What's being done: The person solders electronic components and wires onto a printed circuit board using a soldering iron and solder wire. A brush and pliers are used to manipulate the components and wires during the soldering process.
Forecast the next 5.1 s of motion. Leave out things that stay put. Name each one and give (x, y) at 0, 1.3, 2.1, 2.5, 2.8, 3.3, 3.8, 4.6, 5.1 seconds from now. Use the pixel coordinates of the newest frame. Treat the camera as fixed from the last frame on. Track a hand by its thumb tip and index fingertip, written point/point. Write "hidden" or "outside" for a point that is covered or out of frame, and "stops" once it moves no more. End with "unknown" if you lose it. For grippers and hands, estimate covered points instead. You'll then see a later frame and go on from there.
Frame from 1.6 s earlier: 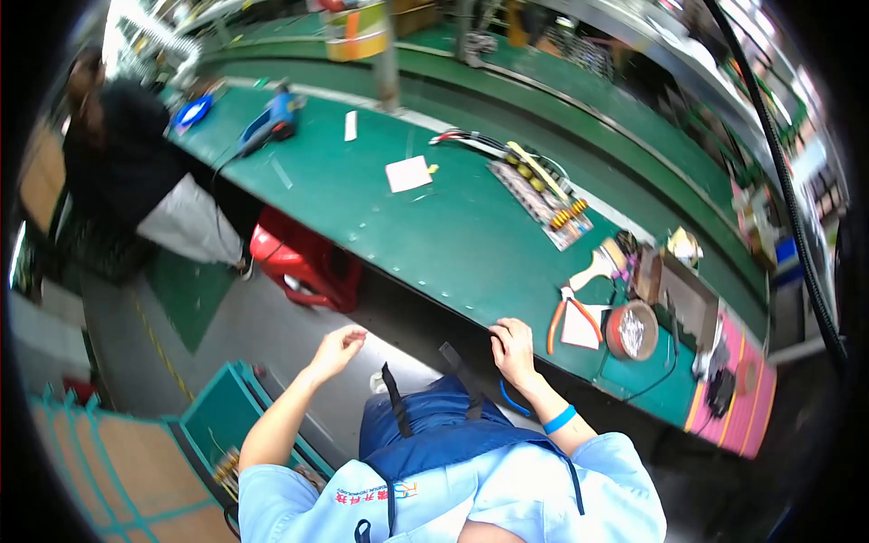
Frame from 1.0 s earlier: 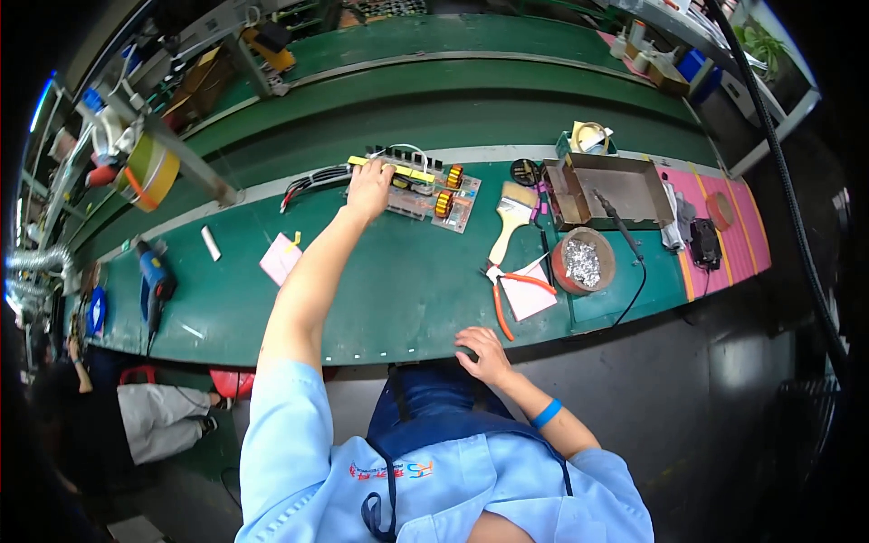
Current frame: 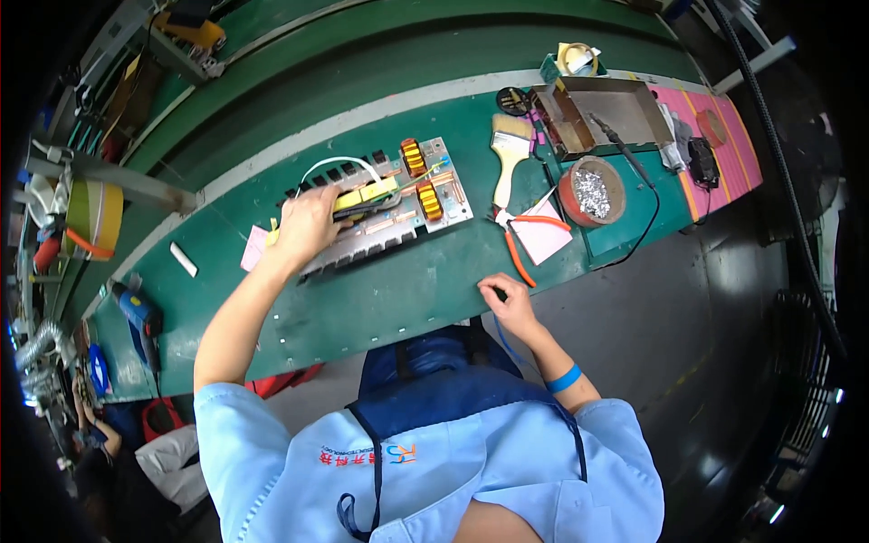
green circuit board with coils and wires: (380, 206) (390, 298) stops
left hand: (344, 221)/(336, 196) (381, 341)/(377, 339) (444, 380)/(440, 362) (314, 354)/(312, 348) (311, 306)/(308, 293) (310, 304)/(307, 297) (309, 347)/(306, 343) (356, 385)/(342, 377) (350, 370)/(348, 355)
right hand: (484, 289)/(483, 286) (477, 268)/(472, 263) (457, 246)/(454, 241) (481, 250)/(474, 248) (477, 250)/(468, 247) (479, 252)/(472, 249) (481, 252)/(473, 248) (471, 264)/(470, 261) (461, 307)/(459, 301)

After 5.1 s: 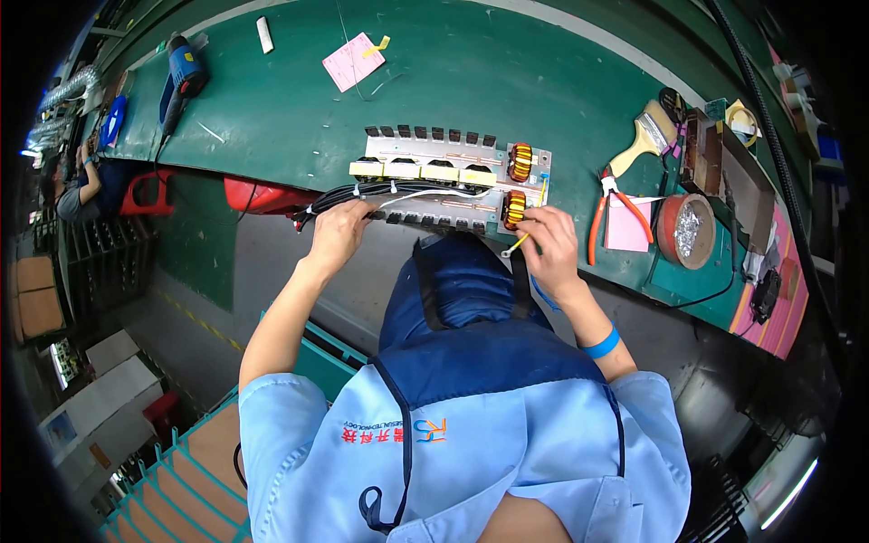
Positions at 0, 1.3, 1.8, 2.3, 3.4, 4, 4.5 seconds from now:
left hand: (366, 222)/(375, 207) (360, 170)/(364, 162) (344, 165)/(352, 158) (367, 134)/(373, 121) (387, 137)/(391, 131) (400, 137)/(403, 129) (399, 136)/(403, 124)
right hand: (521, 234)/(525, 226) (487, 232)/(480, 229) (496, 236)/(493, 228) stops

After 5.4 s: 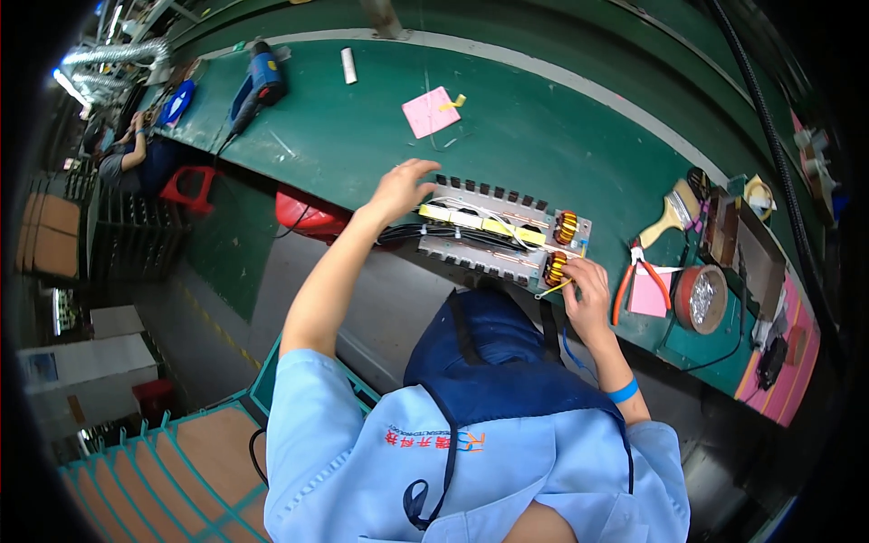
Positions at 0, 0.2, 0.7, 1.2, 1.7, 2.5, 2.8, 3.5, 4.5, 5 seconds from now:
green circuit board with coils and wires: (502, 232) (501, 232) (501, 231) (502, 232) (512, 220) (520, 169) (532, 167) (529, 165) stops
black soldering iron: (741, 282) (741, 282) (741, 282) (741, 282) (741, 282) (741, 282) hidden hidden (759, 282) (657, 244)
left hand: (433, 184)/(436, 168) (441, 178)/(443, 173) (424, 172)/(424, 169) (428, 236)/(453, 205) (459, 204)/(457, 192) (435, 207)/(435, 196) (473, 200)/(468, 186) (461, 200)/(458, 194) (456, 198)/(455, 187) (457, 197)/(455, 186)
right hand: (566, 282)/(565, 271) (552, 280)/(557, 260) (551, 281)/(555, 259) (555, 285)/(552, 253) (588, 237)/(582, 210) (619, 181)/(616, 177) (639, 222)/(640, 210) (733, 312)/(722, 294) (767, 298)/(757, 282) (673, 231)/(670, 220)

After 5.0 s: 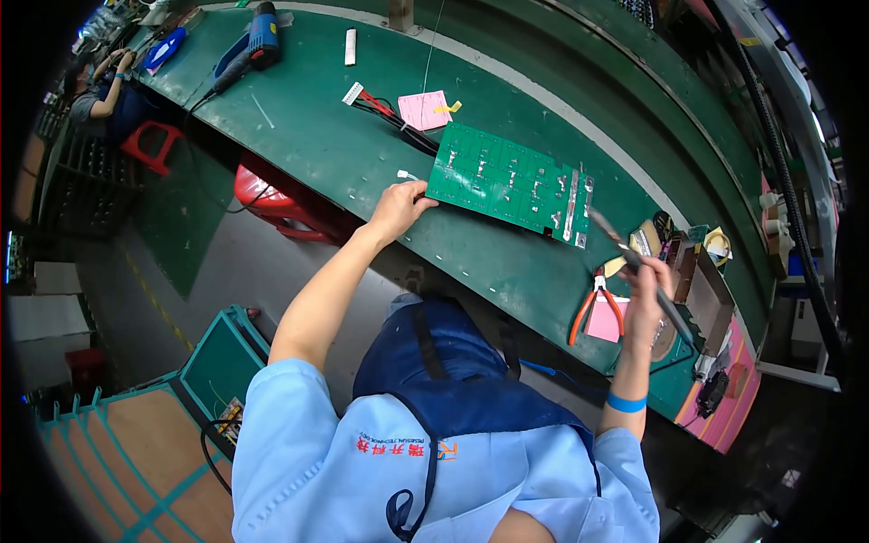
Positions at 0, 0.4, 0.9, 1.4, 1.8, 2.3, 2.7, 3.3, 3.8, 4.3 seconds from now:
black soldering iron: (644, 276) (495, 219) (496, 212) (517, 216) (546, 231) (523, 234) (508, 237) (671, 338) (695, 332) (692, 326)
right hand: (643, 266)/(642, 256) (488, 249)/(490, 232) (479, 246)/(479, 228) (494, 249)/(496, 231) (522, 261)/(528, 243) unknown

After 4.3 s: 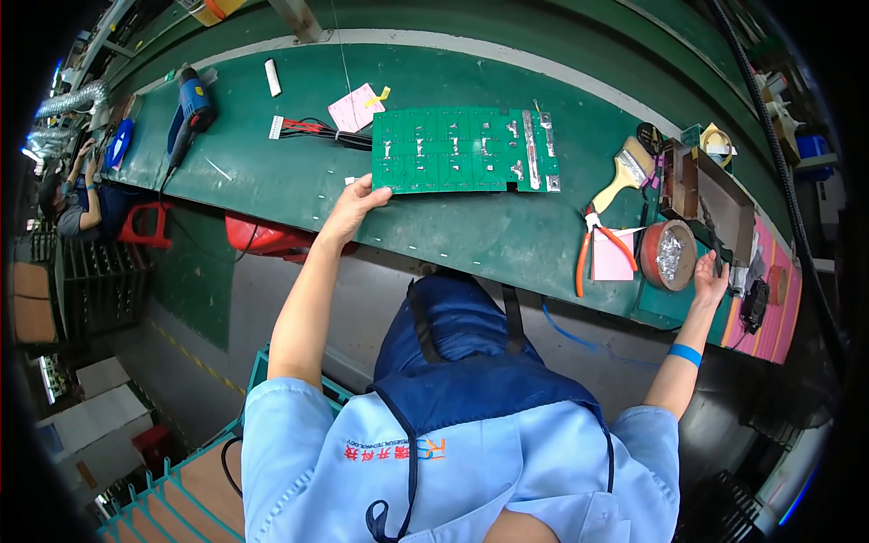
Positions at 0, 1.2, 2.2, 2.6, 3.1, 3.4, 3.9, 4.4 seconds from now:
green circuit board with coils and wires: (464, 149) (461, 153) (476, 141) (474, 153) (475, 177) (468, 181) (471, 177) (471, 174)
dark metal tweezers: (642, 220) (642, 220) (642, 220) (642, 220) (642, 220) (642, 220) (645, 212) (552, 180)
left hand: (390, 189)/(394, 177) (367, 151)/(375, 140) (377, 124)/(387, 128) (378, 142)/(388, 135) (384, 177)/(392, 165) (362, 172)/(374, 167) (383, 165)/(393, 164) (404, 174)/(406, 166)
right hand: (727, 265)/(715, 255) (557, 171)/(552, 173) (576, 132)/(577, 138) (575, 159)/(576, 167) (570, 194)/(567, 200) (632, 232)/(627, 230) (626, 232)/(625, 231) (578, 203)/(566, 179)

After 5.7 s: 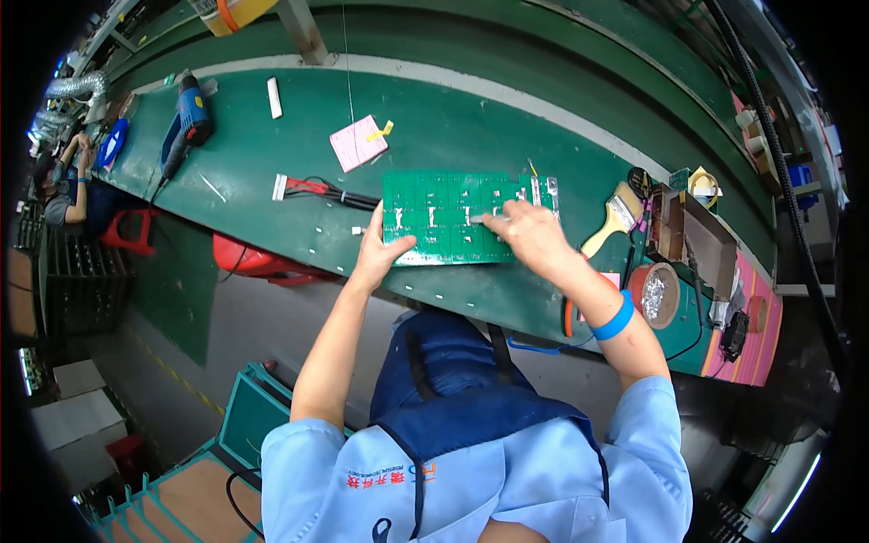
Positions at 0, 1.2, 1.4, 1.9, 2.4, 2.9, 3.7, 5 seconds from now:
dark metal tweezers: (492, 220) (505, 270) (512, 265) (514, 259) (526, 269) (464, 236) (473, 234) (492, 235)
left hand: (414, 240)/(394, 196) (413, 241)/(393, 199) (388, 216)/(397, 195) (383, 216)/(393, 201) (381, 216)/(393, 199) (380, 208)/(389, 197) (382, 201)/(400, 201) (387, 201)/(399, 204)
right hand: (506, 230)/(489, 218) (503, 282)/(502, 276) (501, 271)/(502, 263) (509, 263)/(508, 254) (514, 269)/(515, 257) (467, 254)/(463, 243) (477, 252)/(473, 243) (515, 253)/(496, 237)

